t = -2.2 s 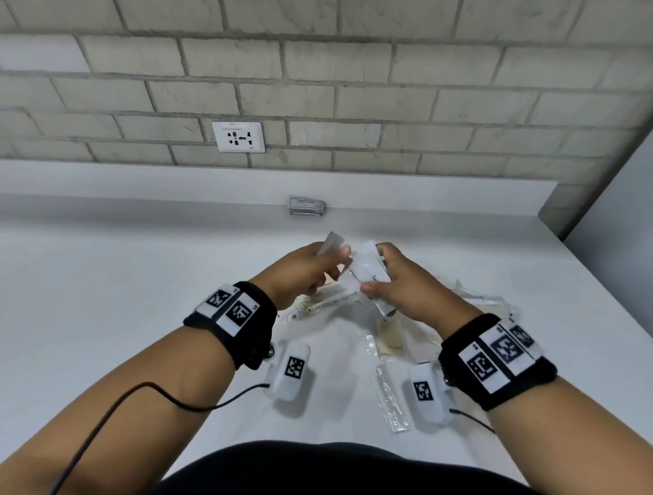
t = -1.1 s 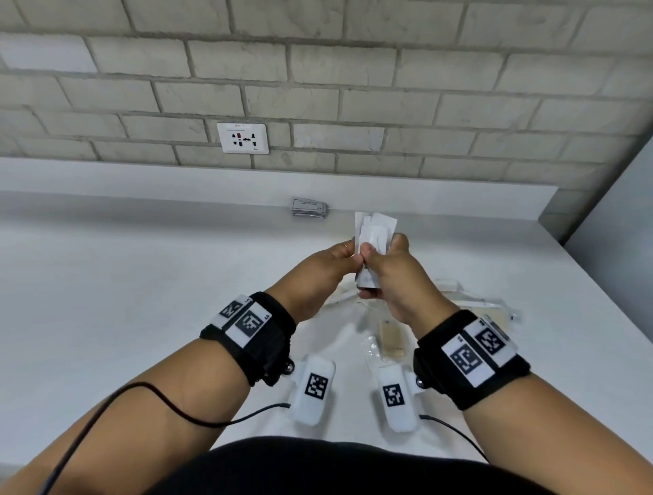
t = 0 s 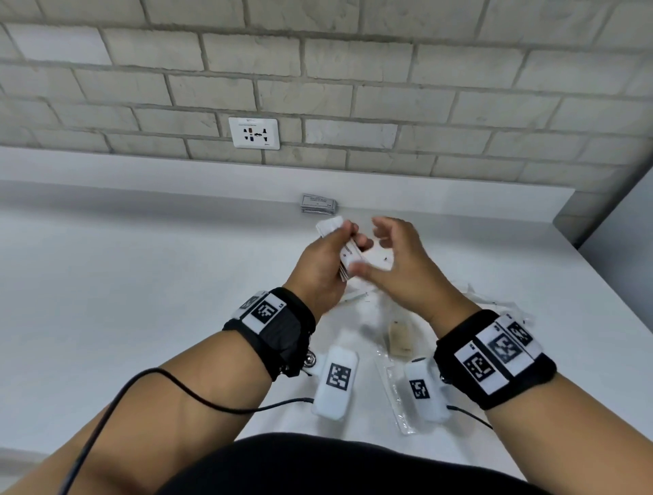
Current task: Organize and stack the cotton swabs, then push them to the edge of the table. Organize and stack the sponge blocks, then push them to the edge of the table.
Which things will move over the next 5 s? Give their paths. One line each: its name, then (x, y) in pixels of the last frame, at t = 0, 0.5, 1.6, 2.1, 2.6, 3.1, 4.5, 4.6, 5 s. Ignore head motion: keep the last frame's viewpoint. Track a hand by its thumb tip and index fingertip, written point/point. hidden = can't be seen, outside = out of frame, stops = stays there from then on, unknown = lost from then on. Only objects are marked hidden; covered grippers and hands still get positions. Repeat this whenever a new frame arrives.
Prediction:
stack of white cotton swab packets: (342, 247) (349, 251) (324, 236) (316, 227) stops
left hand: (350, 227)/(359, 233) (364, 232)/(368, 227) (322, 252)/(320, 234) (313, 236)/(317, 218) (313, 237)/(315, 225) (313, 238)/(314, 225) (296, 242)/(294, 234) (329, 260)/(323, 258) (344, 303)/(332, 306)
right hand: (346, 265)/(368, 221) (355, 260)/(359, 262) (332, 248)/(331, 235) (320, 239)/(322, 225) (321, 239)/(325, 229) (320, 241)/(324, 231) (390, 255)/(393, 247) (390, 271)/(390, 262) (413, 307)/(427, 315)

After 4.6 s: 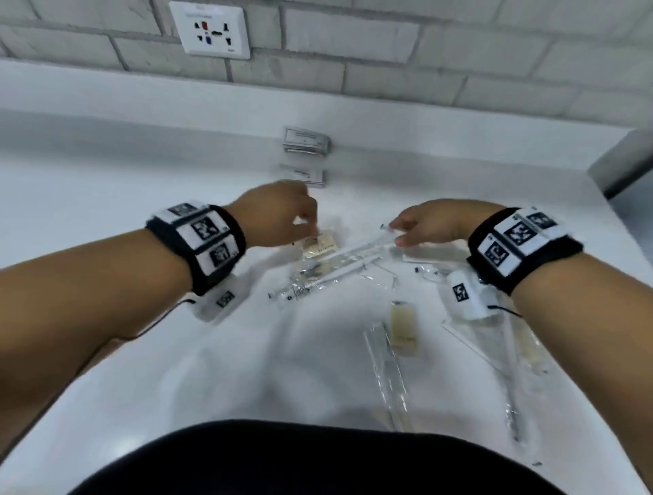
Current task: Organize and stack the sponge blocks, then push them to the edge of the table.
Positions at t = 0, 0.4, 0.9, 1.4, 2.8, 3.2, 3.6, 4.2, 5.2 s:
wrapped beige sponge block: (403, 328) (403, 328) (409, 324) hidden hidden hidden hidden (596, 364) (388, 246)
wrapped beige sponge block: (520, 301) (520, 301) (520, 301) hidden hidden (585, 384) hidden hidden (365, 283)
wrapped beige sponge block: (530, 347) hidden hidden hidden (514, 361) (518, 347) (550, 306) hidden hidden
wrapped beige sponge block: (318, 245) (318, 245) (327, 246) (326, 269) hidden hidden hidden hidden (337, 244)
left hand: (319, 227)/(311, 223) (337, 287)/(321, 288) (323, 265)/(307, 236) (315, 299)/(308, 259) (520, 370)/(519, 333) (512, 372)/(517, 318) (551, 319)/(542, 313) (504, 312)/(494, 301) (374, 261)/(389, 245)
right hand: (395, 241)/(395, 224) (422, 290)/(437, 299) (407, 337)/(424, 310) (462, 290)/(454, 283) (617, 357)/(602, 337) (564, 373)/(586, 316) (587, 384)/(589, 349) (587, 390)/(602, 364) (380, 261)/(397, 224)

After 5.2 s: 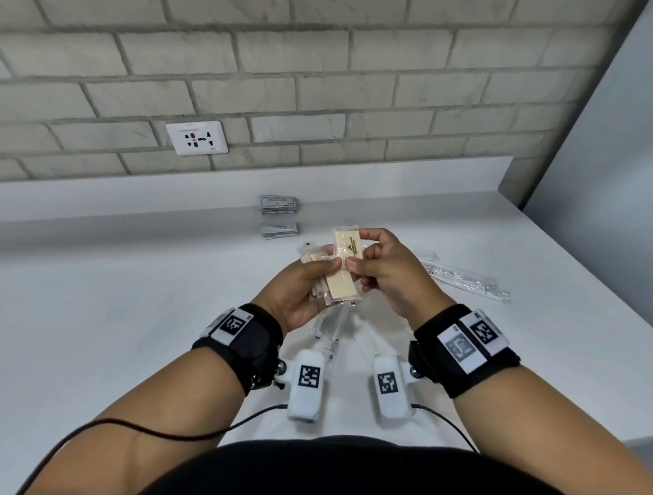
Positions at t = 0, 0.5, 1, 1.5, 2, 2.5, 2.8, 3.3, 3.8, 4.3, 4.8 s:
wrapped beige sponge block: (348, 248) (341, 265) (362, 267) (392, 250) (460, 251) (531, 341) (556, 343) (556, 343) hidden hidden hidden
wrapped beige sponge block: (341, 284) (318, 285) (345, 288) (376, 291) (423, 278) (462, 268) (504, 269) (486, 266) (525, 335) (548, 335) (548, 335)
wrapped beige sponge block: hidden hidden hidden hidden hidden hidden hidden hidden (451, 287) (458, 266) (459, 260)
wrapped beige sponge block: (314, 259) (316, 253) (331, 258) (350, 252) (399, 248) (414, 257) (441, 261) (429, 259) (423, 281) (425, 271) (404, 270)
left hand: (342, 263)/(352, 253) (342, 264)/(347, 249) (360, 269)/(352, 260) (382, 256)/(375, 249) (426, 256)/(422, 249) (439, 264)/(440, 255) (474, 268)/(464, 256) (458, 263)/(454, 256) (446, 292)/(452, 281) (453, 272)/(456, 267) (425, 261)/(430, 263)
right hand: (348, 265)/(353, 237) (368, 246)/(353, 229) (359, 230)/(366, 239) (396, 257)/(403, 262) (448, 261)/(457, 258) (532, 343)/(555, 341) (492, 263)/(496, 265) (473, 270)/(480, 267) (529, 341)/(536, 335) (469, 286)/(471, 285) (481, 249)/(480, 253)

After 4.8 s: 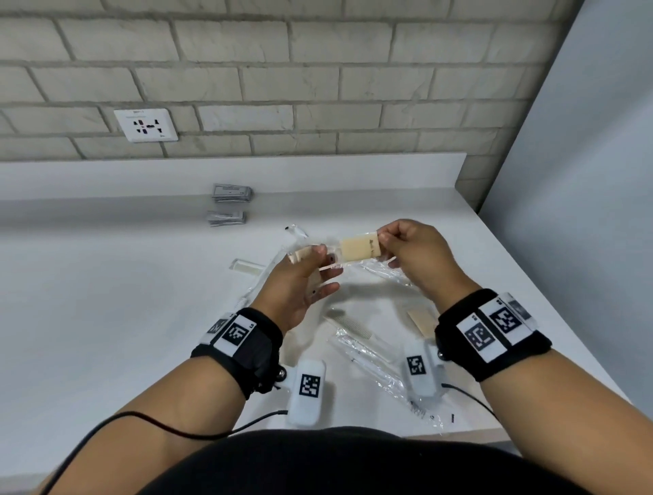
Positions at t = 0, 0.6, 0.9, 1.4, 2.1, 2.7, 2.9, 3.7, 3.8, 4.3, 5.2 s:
wrapped beige sponge block: (359, 248) (368, 283) (367, 282) (415, 276) (362, 257) (363, 266) (361, 260) (434, 323) stops
wrapped beige sponge block: (303, 255) (335, 260) (339, 259) (344, 272) (333, 288) (322, 268) (321, 267) (326, 300) (333, 303) (352, 280) (357, 268)
left hand: (325, 248)/(329, 249) (356, 264)/(357, 262) (359, 268)/(357, 266) (351, 269)/(363, 267) (340, 256)/(354, 273) (353, 275)/(351, 269) (354, 272)/(354, 268) (329, 281)/(333, 283) (334, 282)/(335, 283) (325, 253)/(341, 272) (348, 269)/(345, 266)
right hand: (382, 238)/(376, 242) (371, 257)/(365, 264) (369, 251)/(363, 257) (418, 283)/(424, 275) (375, 261)/(370, 258) (369, 264)/(373, 268) (362, 277)/(370, 271) (416, 305)/(416, 306) (412, 303)/(412, 299) (360, 270)/(351, 265) (363, 273)/(368, 265)

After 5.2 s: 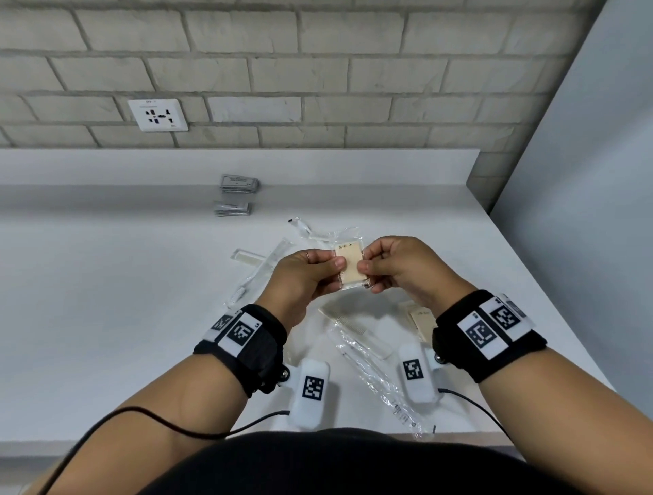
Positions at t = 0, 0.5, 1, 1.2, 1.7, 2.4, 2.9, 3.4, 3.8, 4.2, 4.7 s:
wrapped beige sponge block: (351, 262) (427, 318) hidden hidden hidden hidden hidden hidden hidden hidden hidden
stack of wrapped beige sponge blocks: hidden hidden (435, 326) (422, 299) (434, 318) (432, 315) (423, 314) (426, 321) (425, 321) (415, 244) (304, 231)
left hand: (343, 263)/(340, 260) (409, 295)/(406, 307) (422, 314)/(423, 320) (422, 317)/(408, 279) (423, 332)/(415, 301) (431, 337)/(415, 304) (419, 337)/(411, 299) (416, 333)/(416, 309) (416, 330)/(413, 313) (414, 249)/(404, 253) (301, 232)/(299, 239)
right hand: (358, 268)/(362, 260) (428, 320)/(441, 310) (424, 334)/(428, 328) (434, 318)/(434, 300) (449, 337)/(443, 318) (437, 337)/(438, 301) (432, 330)/(425, 290) (434, 331)/(432, 313) (427, 334)/(431, 311) (414, 252)/(415, 255) (309, 231)/(311, 232)

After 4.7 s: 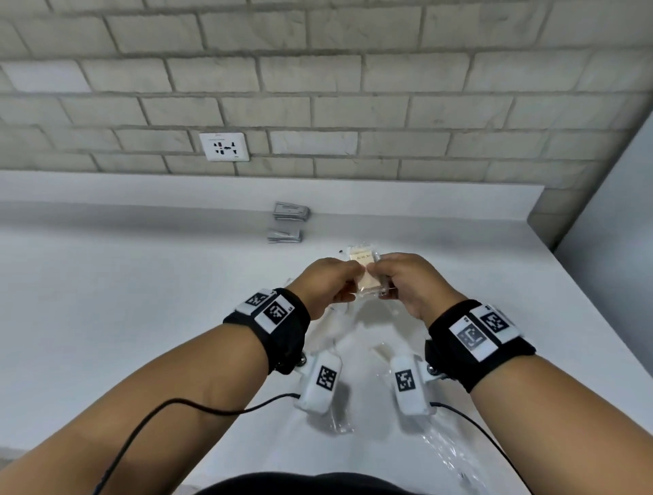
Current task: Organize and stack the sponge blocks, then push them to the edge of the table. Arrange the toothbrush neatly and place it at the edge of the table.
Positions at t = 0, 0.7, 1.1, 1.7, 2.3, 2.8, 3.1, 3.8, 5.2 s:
stack of wrapped beige sponge blocks: (364, 269) (330, 219) stops
pair of wrapped white toothbrushes: (312, 316) (312, 316) (312, 316) (312, 316) (314, 319) (307, 322) (313, 332) (333, 291) (389, 277)
wrapped white toothbrush: (372, 278) (372, 278) (372, 278) (372, 278) (372, 278) (360, 295) (387, 304) (412, 349) (432, 243)
wrapped white toothbrush: (449, 454) (449, 454) (449, 454) (449, 454) (449, 454) (449, 454) (449, 454) (431, 370) (436, 260)
wrapped white toothbrush: (438, 306) (438, 306) (438, 306) (438, 306) (438, 306) (438, 306) (438, 306) (438, 306) (425, 239)
right hand: (369, 269)/(371, 271) (334, 219)/(337, 215) (341, 213)/(341, 214) (354, 206)/(359, 211) (396, 284)/(393, 286) (381, 309)/(381, 305) (422, 312)/(418, 312) (444, 372)/(443, 367) (428, 260)/(433, 259)

